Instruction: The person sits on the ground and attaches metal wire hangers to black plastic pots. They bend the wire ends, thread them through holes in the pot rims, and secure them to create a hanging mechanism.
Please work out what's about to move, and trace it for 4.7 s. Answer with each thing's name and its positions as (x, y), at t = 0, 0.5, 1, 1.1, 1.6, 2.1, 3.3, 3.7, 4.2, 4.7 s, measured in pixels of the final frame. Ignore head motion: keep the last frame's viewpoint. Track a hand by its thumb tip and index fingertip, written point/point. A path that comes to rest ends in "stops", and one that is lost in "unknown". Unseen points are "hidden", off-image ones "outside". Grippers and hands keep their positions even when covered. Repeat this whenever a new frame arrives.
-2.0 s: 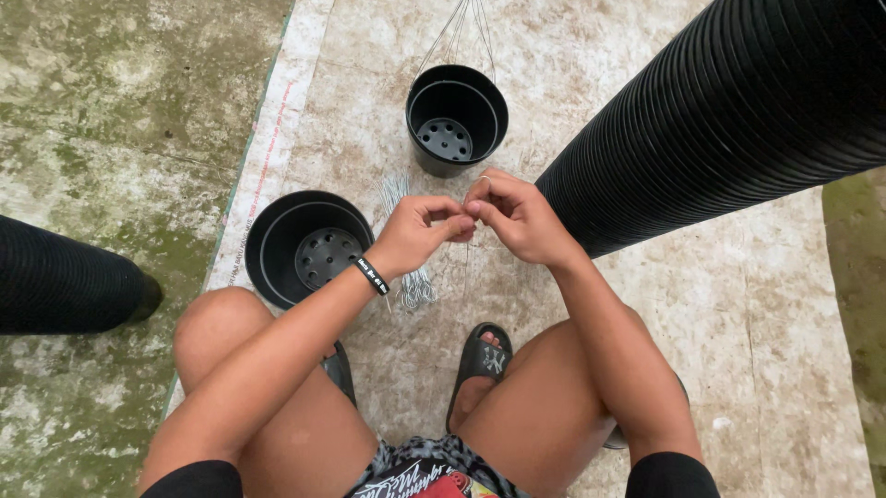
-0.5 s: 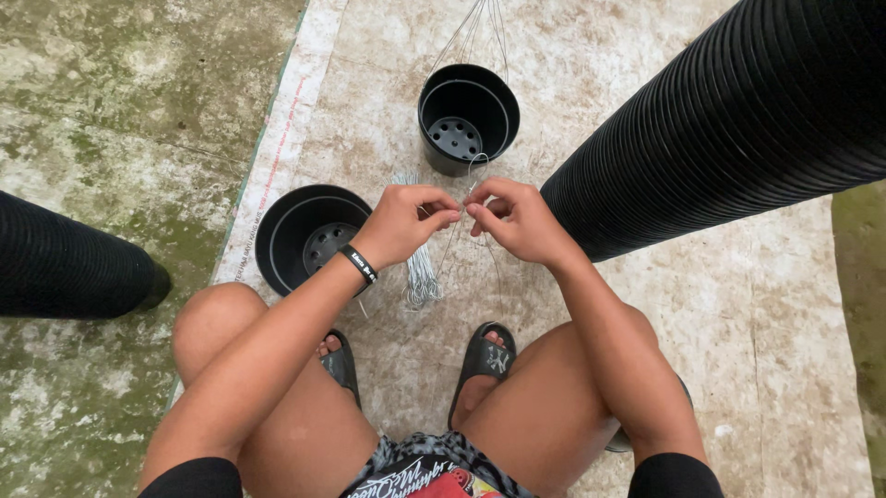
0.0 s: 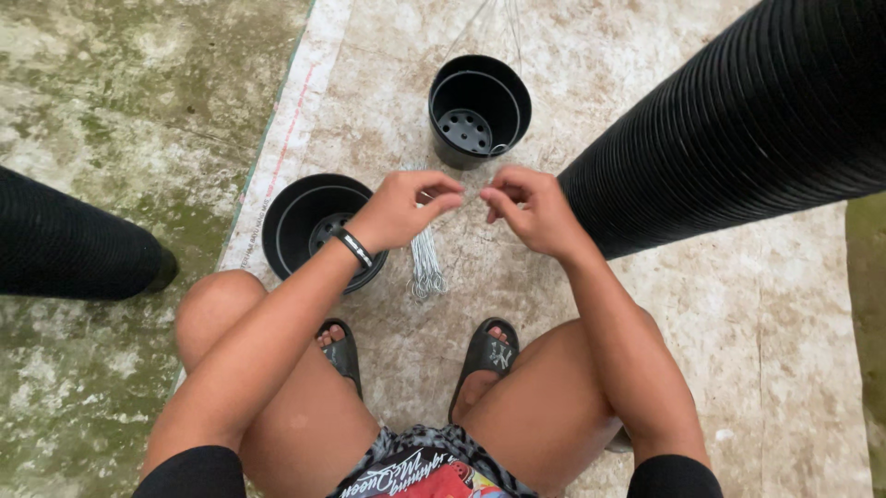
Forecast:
black plastic pot: (323, 231) (329, 233) (358, 202) (389, 208) (452, 257) (447, 263) (447, 263) (428, 265) (437, 264) (438, 271)
three-strand metal wire hanger: (483, 194) (539, 169) (656, 114) (707, 101) (697, 120) (650, 166) (532, 90) (488, 89) (412, 74) (393, 81)
left hand: (453, 197)/(454, 192) (366, 287)/(365, 283) (363, 272)/(386, 254) (366, 287)/(397, 270) (421, 348)/(447, 333) (343, 232)/(362, 203) (342, 192)/(352, 188) (357, 179)/(363, 175) (373, 185)/(379, 185) (375, 195)/(380, 191)
right hand: (483, 193)/(490, 201) (532, 166)/(539, 171) (658, 92)/(652, 105) (750, 82)/(740, 92) outside/(852, 135) (798, 132)/(784, 129) (556, 260)/(551, 245) (556, 246)/(558, 234) (530, 244)/(531, 222) (521, 249)/(520, 230)

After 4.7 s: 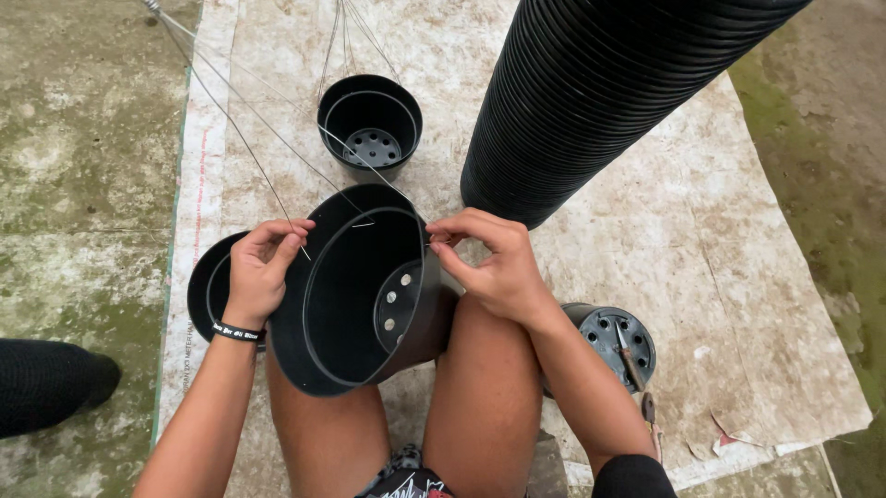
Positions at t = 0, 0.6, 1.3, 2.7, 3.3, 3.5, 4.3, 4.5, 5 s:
black plastic pot: (357, 290) (363, 290) (366, 290) (365, 279) (366, 275) (368, 273) (364, 264) stops
three-strand metal wire hanger: (267, 125) (343, 99) (377, 103) (385, 101) (393, 94) (403, 95) (379, 96) (347, 105) (292, 111)
left hand: (297, 237)/(301, 232) (299, 241)/(304, 234) (295, 261)/(295, 254) (303, 250)/(305, 243) (303, 244)/(303, 239) (304, 243)/(305, 238) (254, 214)/(260, 212) (249, 214)/(251, 214) (331, 221)/(325, 216)
right hand: (438, 244)/(430, 226) (464, 227)/(453, 216) (437, 203)/(441, 205) (415, 225)/(427, 208) (416, 212)/(424, 204) (416, 207)/(425, 204) (258, 326)/(307, 282) (311, 293)/(306, 276) (427, 235)/(420, 215)

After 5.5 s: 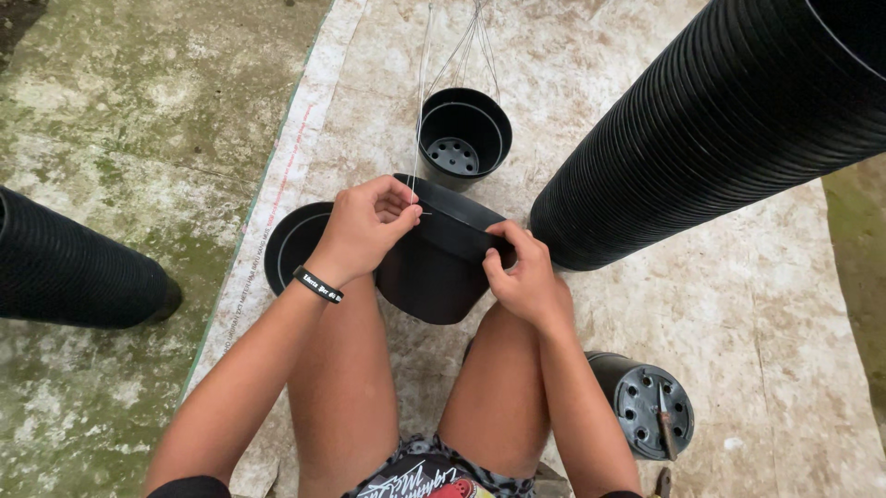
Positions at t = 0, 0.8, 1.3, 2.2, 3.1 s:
black plastic pot: (439, 253) (437, 253) (442, 257) (446, 270) (455, 286)
three-strand metal wire hanger: (421, 102) (422, 103) (434, 102) (425, 134) (424, 158)
left hand: (417, 209)/(413, 204) (418, 210)/(413, 203) (418, 212)/(412, 204) (431, 270)/(432, 240) (443, 338)/(440, 316)
right hand: (490, 249)/(490, 230) (485, 252)/(486, 235) (479, 252)/(482, 237) (489, 283)/(495, 267) (416, 66)/(397, 80)

